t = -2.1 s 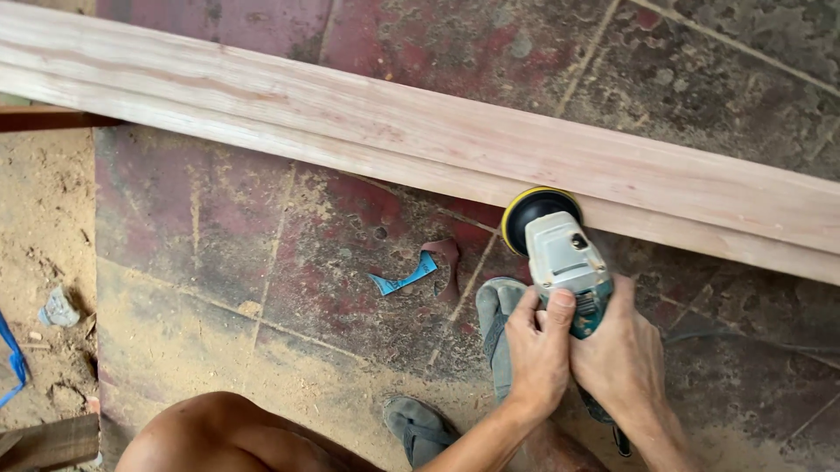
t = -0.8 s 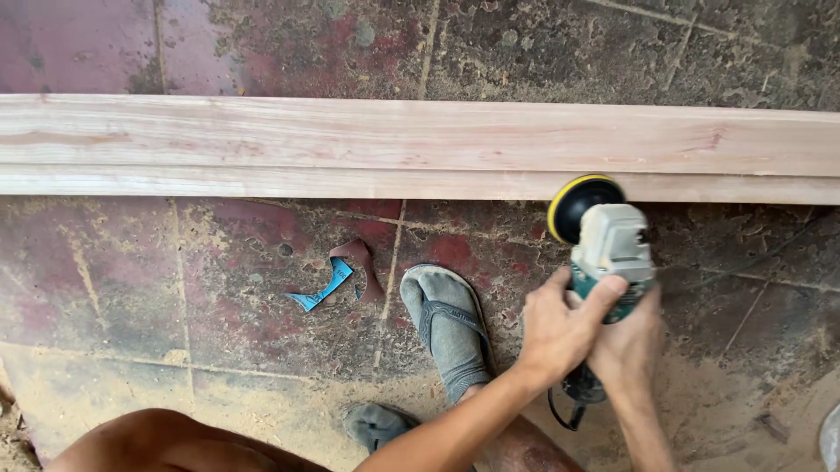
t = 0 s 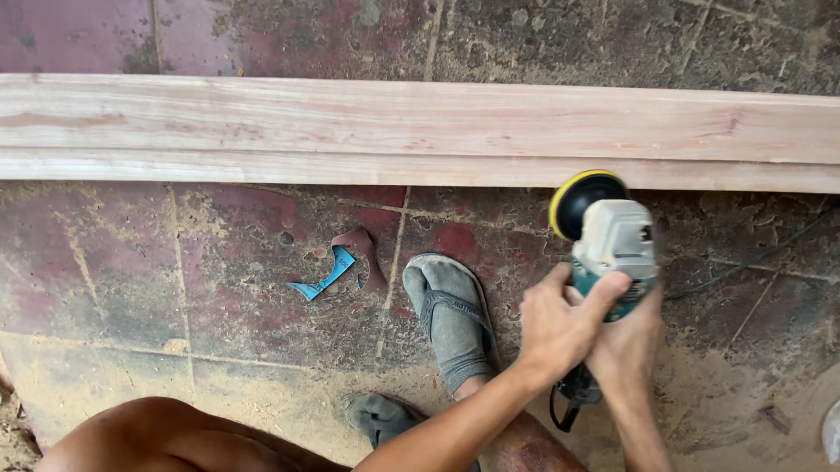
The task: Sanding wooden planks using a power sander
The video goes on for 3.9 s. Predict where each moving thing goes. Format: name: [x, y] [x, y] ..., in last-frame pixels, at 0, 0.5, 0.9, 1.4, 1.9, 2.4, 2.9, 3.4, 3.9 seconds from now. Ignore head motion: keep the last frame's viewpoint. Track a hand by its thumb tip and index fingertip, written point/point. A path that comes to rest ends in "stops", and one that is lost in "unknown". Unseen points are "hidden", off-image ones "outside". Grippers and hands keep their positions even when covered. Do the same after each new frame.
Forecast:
teal and silver power sander with yellow-rimmed disc: [613, 261] [470, 251] [519, 259] [385, 245] [510, 250] [338, 234] [200, 218] [404, 241] [487, 257]
left hand: [623, 277]/[597, 294] [465, 271]/[484, 263] [510, 272]/[504, 303] [363, 270]/[403, 270] [504, 264]/[502, 285] [323, 254]/[365, 237] [170, 241]/[254, 217] [381, 266]/[422, 250] [477, 276]/[486, 293]
right hand: [571, 292]/[632, 265] [451, 282]/[503, 263] [486, 295]/[549, 278] [379, 279]/[433, 244] [487, 291]/[549, 262] [335, 272]/[385, 222] [228, 269]/[249, 204] [390, 275]/[454, 236] [468, 298]/[529, 260]

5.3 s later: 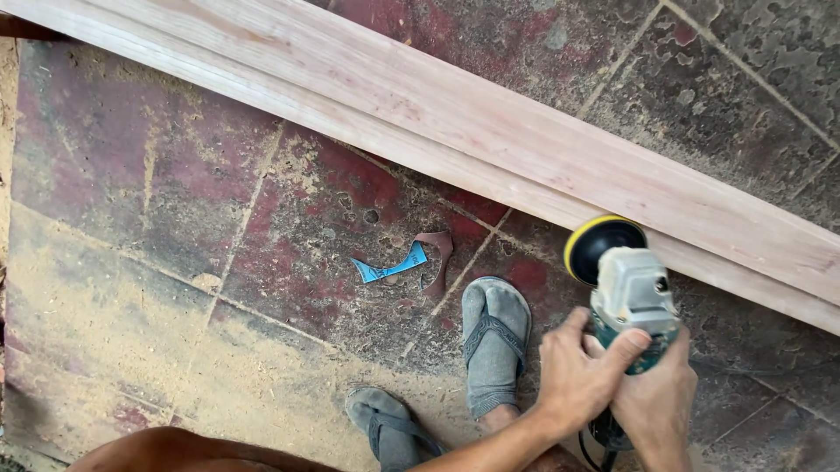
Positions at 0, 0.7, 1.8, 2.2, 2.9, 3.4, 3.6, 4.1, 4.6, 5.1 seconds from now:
teal and silver power sander with yellow-rimmed disc: [633, 315] [536, 265] [264, 152] [117, 90] [248, 149] [394, 207] [448, 232] [611, 321] [567, 314] [465, 247]
left hand: [643, 332]/[606, 338] [531, 284]/[512, 312] [242, 163]/[313, 188] [48, 85]/[171, 100] [222, 166]/[307, 180] [383, 228]/[406, 261] [439, 253]/[451, 285] [616, 341]/[586, 353] [569, 348]/[563, 330] [454, 269]/[471, 272]
right hand: [588, 343]/[656, 328] [498, 305]/[570, 277] [266, 217]/[315, 160] [127, 160]/[181, 93] [246, 217]/[299, 159] [371, 240]/[444, 214] [433, 265]/[493, 234] [569, 349]/[631, 331] [532, 353]/[596, 329] [459, 297]/[503, 246]

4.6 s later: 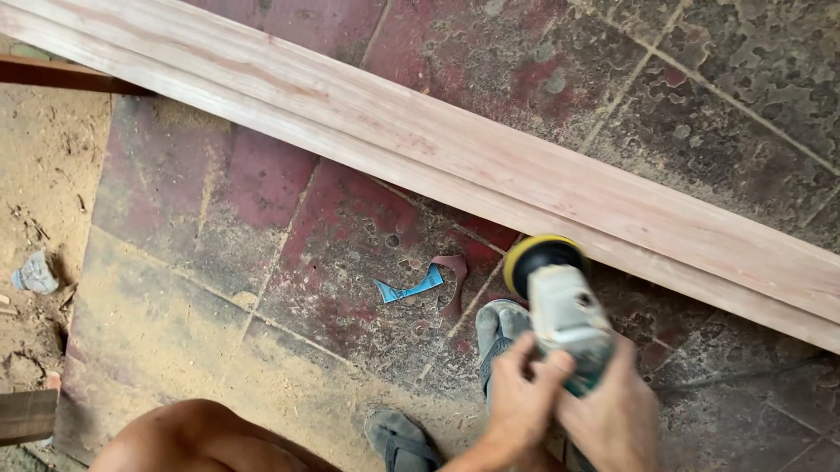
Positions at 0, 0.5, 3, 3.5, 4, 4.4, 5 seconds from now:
teal and silver power sander with yellow-rimmed disc: [571, 329] [474, 264] hidden [267, 120] [181, 132] [99, 121] [110, 111]
left hand: [569, 356]/[567, 344] [463, 283]/[480, 288] [198, 327]/[158, 319] [181, 338]/[133, 342] outside outside/[127, 181] [46, 105]/[146, 143]
right hand: [539, 366]/[604, 347] [469, 310]/[511, 264] unknown

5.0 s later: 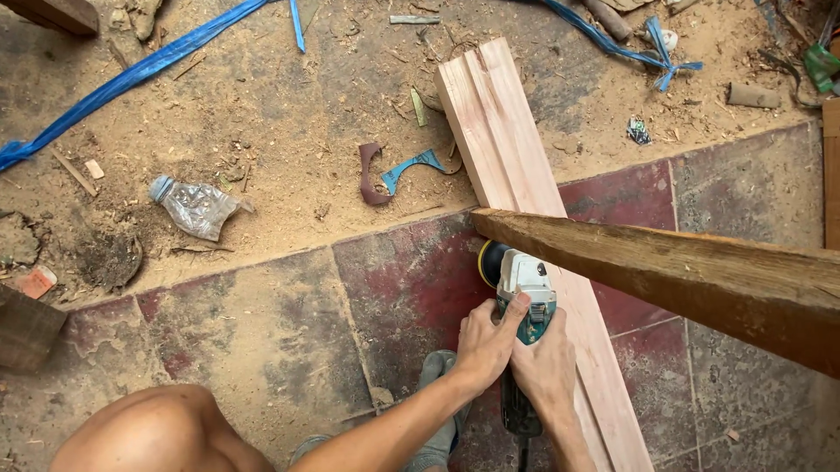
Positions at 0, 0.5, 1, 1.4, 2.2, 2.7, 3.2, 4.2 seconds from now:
teal and silver power sander with yellow-rimmed disc: [526, 304] [523, 319] [542, 382] [522, 321] [552, 405] [539, 367] outside outside
left hand: [525, 295]/[513, 326] [528, 315]/[499, 346] [551, 383]/[517, 403] [526, 320]/[505, 351] [561, 408]/[527, 423] [545, 368]/[514, 396] outside outside
right hand: [506, 313]/[534, 320] [506, 326]/[540, 323] [519, 393]/[546, 397] [504, 330]/[540, 321] [529, 412]/[557, 418] [511, 377]/[543, 388] [537, 457]/[559, 462] outside

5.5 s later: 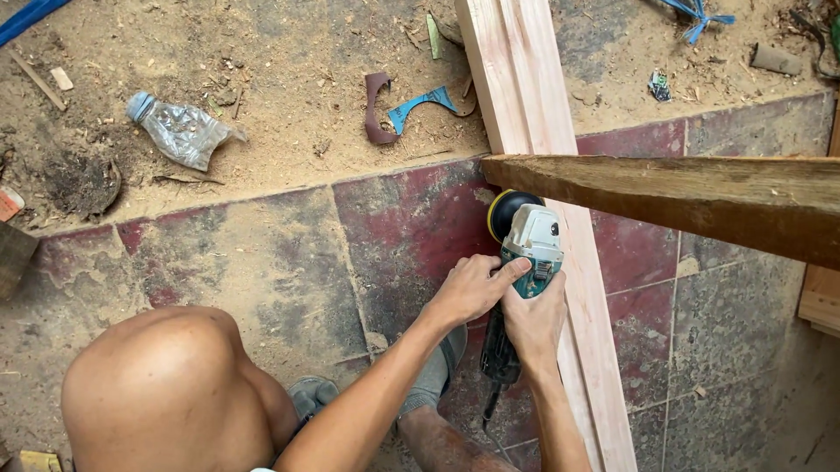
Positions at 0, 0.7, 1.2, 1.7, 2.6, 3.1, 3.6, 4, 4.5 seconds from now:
teal and silver power sander with yellow-rimmed disc: [529, 260] [537, 293] [531, 267] [541, 342] [436, 175] [444, 76] [457, 21] [458, 26] [468, 39]
left hand: [527, 258]/[503, 287] [537, 294]/[510, 318] [529, 269]/[507, 293] [542, 353]/[508, 372] [426, 165]/[435, 201] [433, 67]/[433, 121] outside/[442, 58] [436, 23]/[432, 76] [456, 27]/[442, 81]
right hand: [503, 272]/[535, 276] [508, 305]/[541, 308] [508, 280]/[537, 276] [519, 355]/[546, 347] [400, 197]/[455, 199] [410, 88]/[456, 106] [425, 41]/[468, 69] [437, 22]/[473, 56] [440, 39]/[476, 75]

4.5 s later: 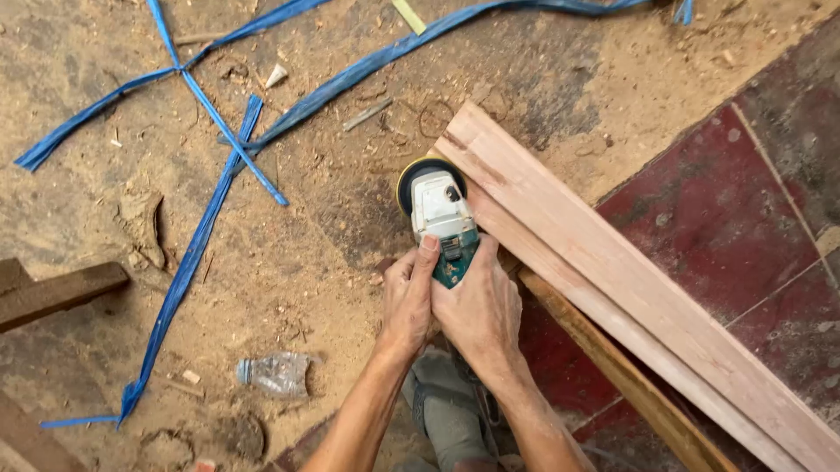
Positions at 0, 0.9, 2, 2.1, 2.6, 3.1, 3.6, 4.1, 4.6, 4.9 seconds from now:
teal and silver power sander with yellow-rimmed disc: [446, 231] [497, 292] [461, 252] [466, 262] [496, 292] [509, 302] [510, 301] [449, 238] [419, 210] [405, 229]
left hand: [430, 240]/[444, 273] [492, 301]/[462, 334] [452, 265]/[460, 290] [455, 275]/[461, 302] [489, 301]/[461, 334] [504, 312]/[470, 342] [505, 309]/[467, 338] [437, 246]/[447, 277] [396, 222]/[420, 244] [383, 243]/[416, 261]
right hand: [423, 263]/[472, 242] [476, 305]/[519, 311] [440, 280]/[485, 268] [440, 294]/[486, 280] [466, 312]/[514, 314] [477, 323]/[525, 321] [476, 323]/[531, 319] [425, 271]/[474, 255] [401, 252]/[447, 223] [393, 274]/[433, 238]

